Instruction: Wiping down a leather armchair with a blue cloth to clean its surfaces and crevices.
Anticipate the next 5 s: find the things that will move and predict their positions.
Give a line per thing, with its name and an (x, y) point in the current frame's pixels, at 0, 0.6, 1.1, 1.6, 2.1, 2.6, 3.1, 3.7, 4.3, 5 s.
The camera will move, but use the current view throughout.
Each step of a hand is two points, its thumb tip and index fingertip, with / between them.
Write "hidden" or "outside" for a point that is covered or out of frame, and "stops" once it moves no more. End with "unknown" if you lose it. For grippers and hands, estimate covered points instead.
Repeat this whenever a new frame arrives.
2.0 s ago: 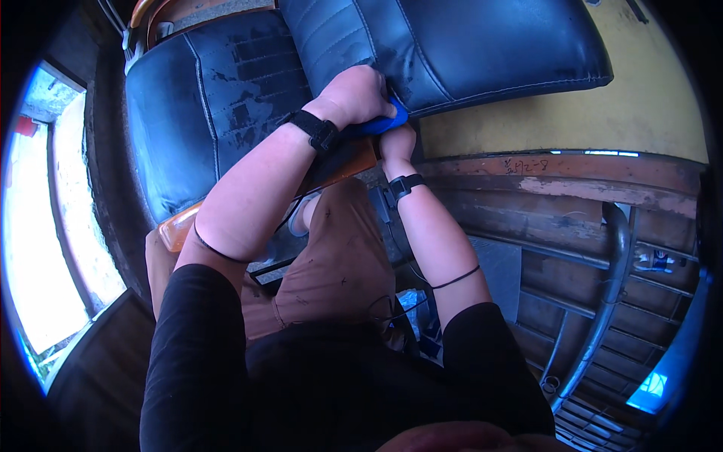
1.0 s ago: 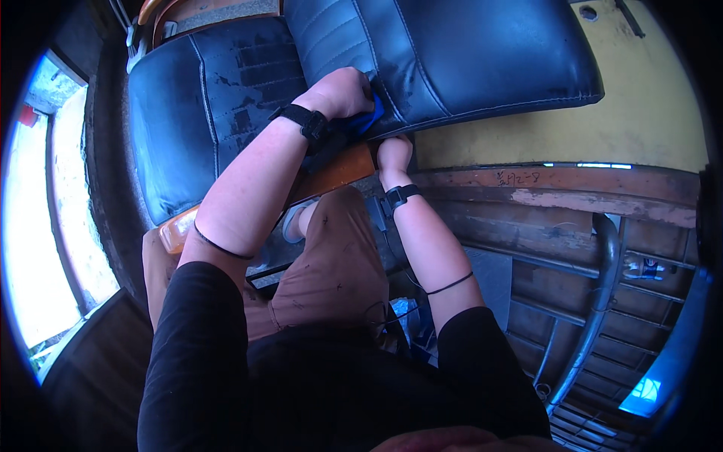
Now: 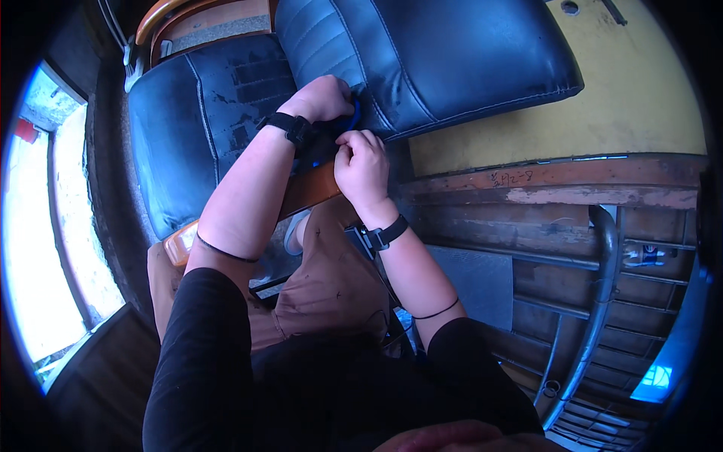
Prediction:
left hand: (348, 109)/(347, 101) (348, 106)/(341, 96) (355, 105)/(348, 97) (353, 108)/(347, 99) (349, 108)/(343, 100) (356, 106)/(347, 97) (358, 104)/(353, 97) (353, 108)/(347, 101) (357, 107)/(347, 101) (369, 107)/(362, 102)

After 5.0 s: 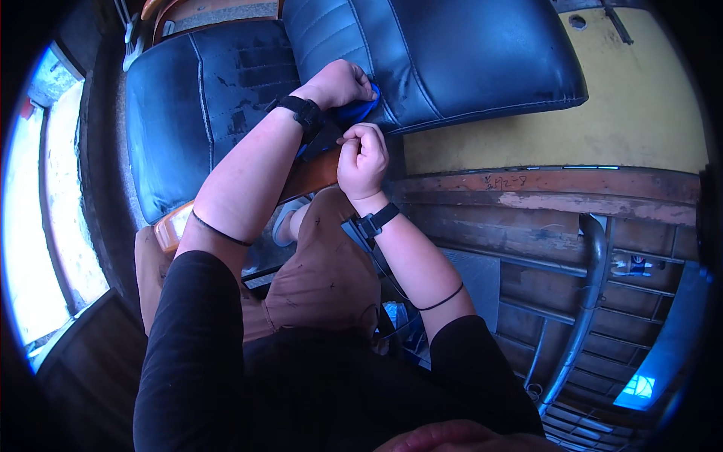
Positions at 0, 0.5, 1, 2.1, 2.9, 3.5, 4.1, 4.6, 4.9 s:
blue cloth: (357, 108) (356, 110) (358, 110) (357, 111) (354, 108) (347, 83) (345, 101) (342, 98) (344, 94)
left hand: (373, 100)/(366, 95) (370, 104)/(363, 97) (371, 102)/(364, 96) (371, 104)/(361, 97) (370, 90)/(360, 88) (353, 59)/(345, 61) (359, 84)/(346, 84) stops

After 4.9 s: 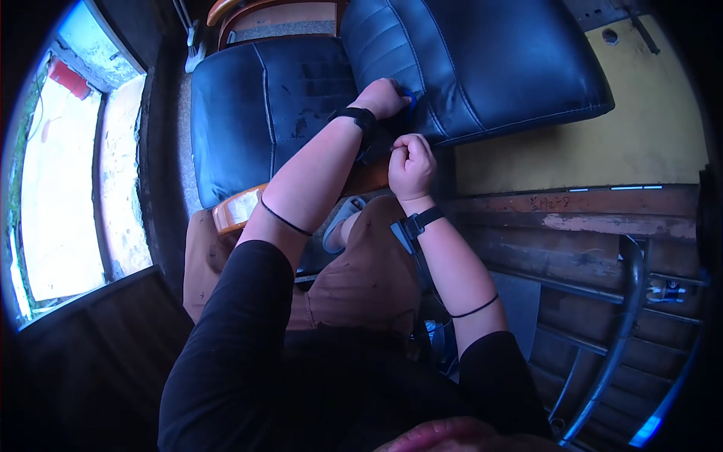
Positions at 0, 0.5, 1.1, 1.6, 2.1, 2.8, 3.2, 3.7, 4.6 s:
blue cloth: (401, 110) (407, 110) (288, 86) (311, 149) (307, 144) (425, 174) (426, 174) (446, 171) (429, 190)
left hand: (412, 101)/(400, 97) (410, 99)/(401, 96) (300, 43)/(296, 41) (316, 137)/(305, 135) (308, 135)/(297, 134) (422, 167)/(420, 166) (394, 153)/(391, 147) (327, 157)/(312, 159) (327, 153)/(314, 155)
right hand: (405, 145)/(401, 146) (406, 145)/(401, 146) (400, 137)/(396, 140) (388, 139)/(388, 143) (387, 151)/(385, 148) (393, 201)/(413, 175) (444, 190)/(443, 178) (459, 166)/(465, 160) (437, 165)/(440, 157)

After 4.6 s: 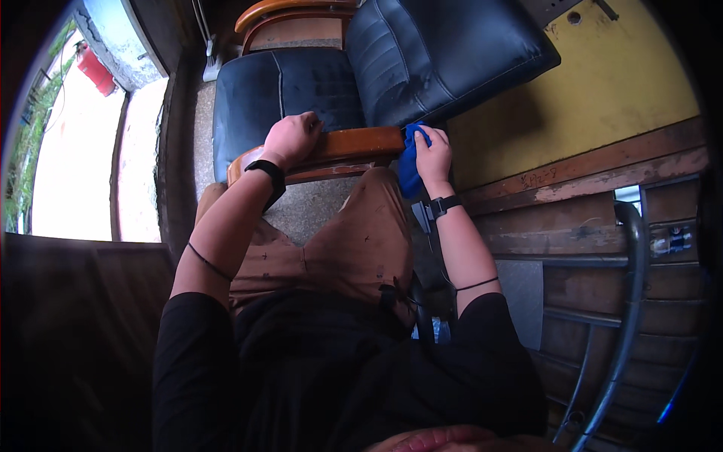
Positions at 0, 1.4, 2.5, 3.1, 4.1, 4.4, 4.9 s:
blue cloth: (411, 156) (374, 150) (376, 138) (351, 152) (352, 149) (343, 150) (333, 146)
left hand: (319, 120)/(310, 125) (312, 115)/(309, 115) (325, 122)/(317, 113) (316, 117)/(313, 114) (295, 134)/(281, 139) (287, 133)/(276, 143) (277, 135)/(270, 144)
right hand: (416, 132)/(418, 126) (384, 114)/(386, 118) (399, 94)/(400, 89) (329, 128)/(336, 123) (357, 113)/(367, 122) (342, 115)/(353, 125) (329, 114)/(342, 126)

